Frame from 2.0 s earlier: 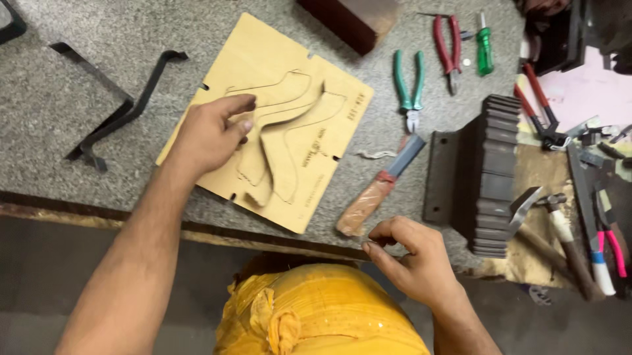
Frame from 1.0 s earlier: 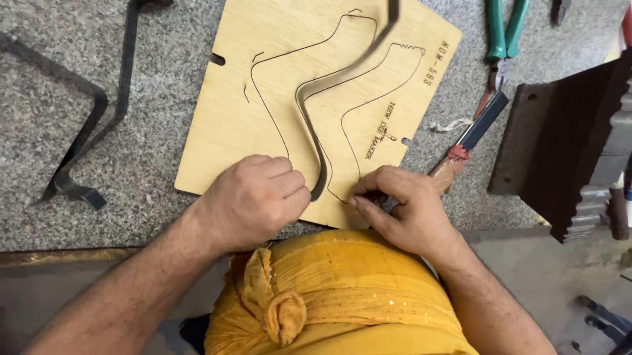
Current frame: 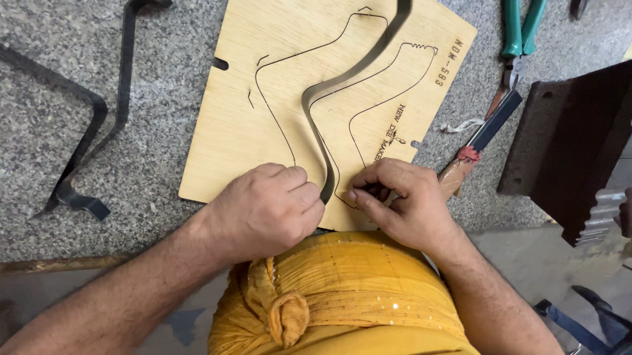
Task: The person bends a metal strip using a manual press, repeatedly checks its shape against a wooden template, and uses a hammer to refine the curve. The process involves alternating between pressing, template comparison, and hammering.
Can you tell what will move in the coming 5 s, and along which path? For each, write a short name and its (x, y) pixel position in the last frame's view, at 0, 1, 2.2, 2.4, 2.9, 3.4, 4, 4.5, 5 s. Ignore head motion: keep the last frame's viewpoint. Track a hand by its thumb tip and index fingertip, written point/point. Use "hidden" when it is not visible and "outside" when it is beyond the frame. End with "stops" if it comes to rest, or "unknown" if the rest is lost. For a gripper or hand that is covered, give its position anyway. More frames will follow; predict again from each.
bent metal strip with serrated end: (307, 99) (306, 102) (314, 109) (314, 110) (315, 111) (316, 112) (334, 125) (327, 125) (329, 121)
left hand: (305, 213)/(296, 216) (308, 215)/(305, 210) (318, 215)/(312, 214) (318, 216)/(314, 214) (317, 213)/(312, 213) (323, 199)/(322, 187) (325, 117)/(336, 113) (322, 120)/(333, 113) (320, 120)/(332, 109)
right hand: (352, 197)/(358, 187) (328, 172)/(333, 163) (335, 172)/(343, 171) (335, 173)/(342, 172) (334, 173)/(343, 173) (335, 174)/(344, 175) (342, 178)/(355, 172) (367, 104)/(371, 101) (371, 106)/(379, 120)

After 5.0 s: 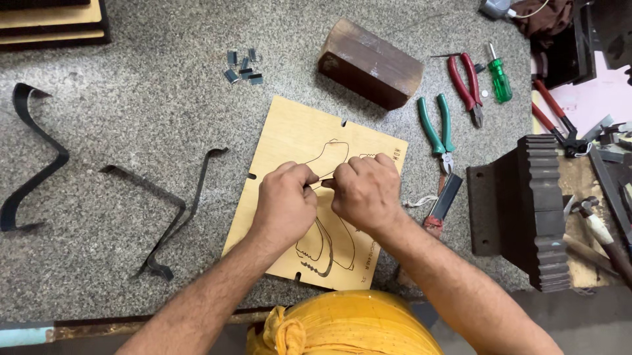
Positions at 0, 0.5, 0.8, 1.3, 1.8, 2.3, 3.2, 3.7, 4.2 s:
bent metal strip with serrated end: (312, 187) (306, 193) (293, 187) (290, 165) (292, 165) (289, 167) (296, 167) (298, 169) (300, 172)
left hand: (306, 187)/(313, 180) (308, 191)/(308, 185) (285, 212)/(276, 191) (296, 238)/(297, 234) (297, 241)/(294, 240) (297, 242)/(292, 242) (302, 241)/(299, 241) (299, 242)/(303, 233) (284, 177)/(305, 158)
right hand: (338, 176)/(344, 184) (336, 204)/(338, 186) (352, 222)/(357, 213) (339, 215)/(344, 209) (337, 212)/(342, 207) (335, 212)/(340, 207) (305, 203)/(314, 203) (307, 207)/(318, 208) (308, 209)/(319, 208)

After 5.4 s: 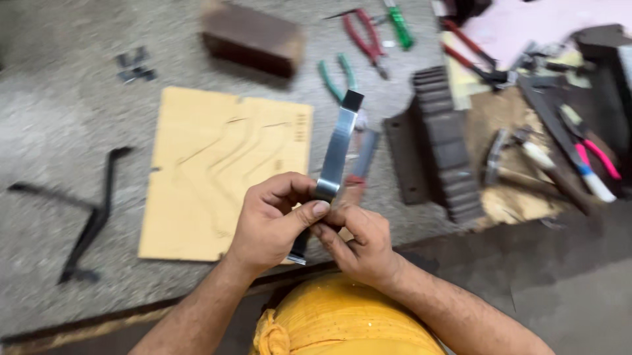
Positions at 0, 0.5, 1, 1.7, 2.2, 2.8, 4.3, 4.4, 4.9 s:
bent metal strip with serrated end: (327, 187) (499, 205) (547, 131) (523, 138) (529, 138) (614, 188) (534, 134) (531, 138) (529, 139)
manual press lever handle: hidden outside (588, 320) (596, 353) (579, 343) outside (569, 353) outside outside
left hand: (320, 207)/(323, 193) (482, 219)/(494, 210) (532, 134)/(540, 132) (505, 133)/(510, 134) (508, 128)/(514, 133) (613, 168)/(602, 176) (521, 137)/(530, 137) stops
right hand: (320, 226)/(329, 222) (585, 270)/(601, 270) (562, 307)/(576, 318) (572, 329)/(575, 333) (563, 324)/(563, 326) (615, 209)/outside (559, 326)/(569, 342) (560, 330)/(569, 346) (562, 331)/(568, 339)

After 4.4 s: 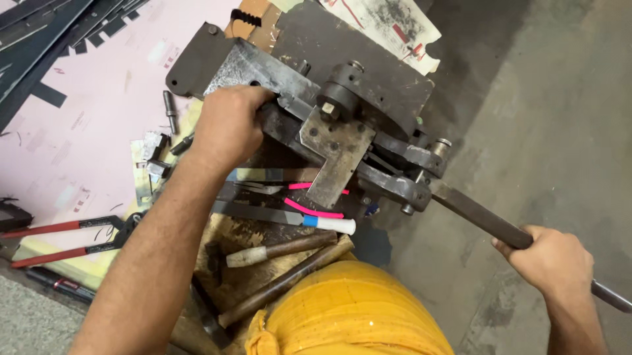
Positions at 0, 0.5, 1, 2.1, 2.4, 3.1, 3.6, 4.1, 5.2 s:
bent metal strip with serrated end: (273, 94) (271, 100) (244, 86) outside outside outside outside outside outside
manual press lever handle: (528, 245) (527, 244) (497, 235) hidden hidden hidden hidden hidden hidden
left hand: (257, 108)/(269, 93) (252, 114)/(268, 95) (246, 116)/(260, 95) outside outside outside outside outside outside
right hand: (490, 237)/(510, 240) (493, 236)/(505, 232) (477, 239)/(488, 234) outside outside outside outside outside outside

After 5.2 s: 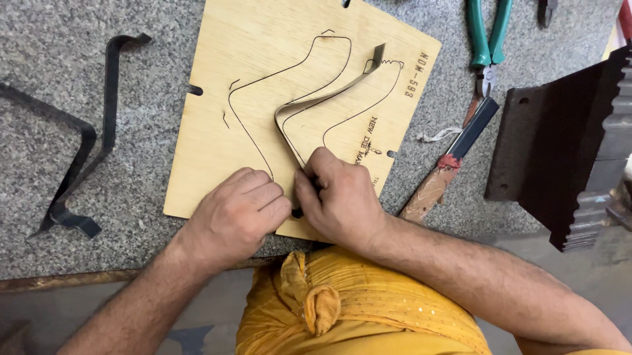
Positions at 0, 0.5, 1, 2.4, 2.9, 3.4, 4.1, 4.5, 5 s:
bent metal strip with serrated end: (279, 112) (284, 108) (284, 120) (327, 135) (318, 129) (332, 135) (336, 150) (329, 153) (341, 149)
left hand: (277, 215)/(274, 217) (280, 212)/(277, 212) (273, 221)/(278, 214) (349, 182)/(341, 184) (349, 185)/(333, 187) (355, 168)/(351, 163) (339, 164)/(351, 116) (337, 156)/(346, 109) (349, 157)/(359, 132)
right hand: (298, 175)/(313, 177) (331, 162)/(333, 171) (360, 203)/(379, 184) (381, 202)/(382, 194) (379, 201)/(381, 191) (378, 191)/(385, 187) (385, 189)/(394, 186) (388, 188)/(396, 184) (389, 186)/(397, 178)

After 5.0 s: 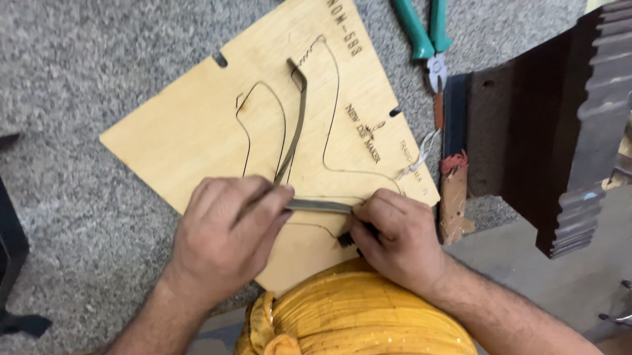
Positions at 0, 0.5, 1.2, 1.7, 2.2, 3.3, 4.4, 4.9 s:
bent metal strip with serrated end: (281, 200) (278, 197) (313, 233) (304, 276) (312, 258) (312, 229) (267, 232) (266, 220)
left hand: (287, 213)/(285, 189) (297, 218)/(302, 200) (321, 273)/(322, 274) (329, 336)/(331, 330) (348, 303)/(348, 287) (339, 290)/(341, 278) (258, 253)/(261, 254) (271, 245)/(260, 246)
right hand: (356, 223)/(361, 215) (354, 226)/(357, 215) (361, 266)/(367, 257) (381, 287)/(380, 286) (378, 271)/(383, 270) (366, 256)/(372, 251) (347, 260)/(345, 248) (339, 262)/(339, 246)

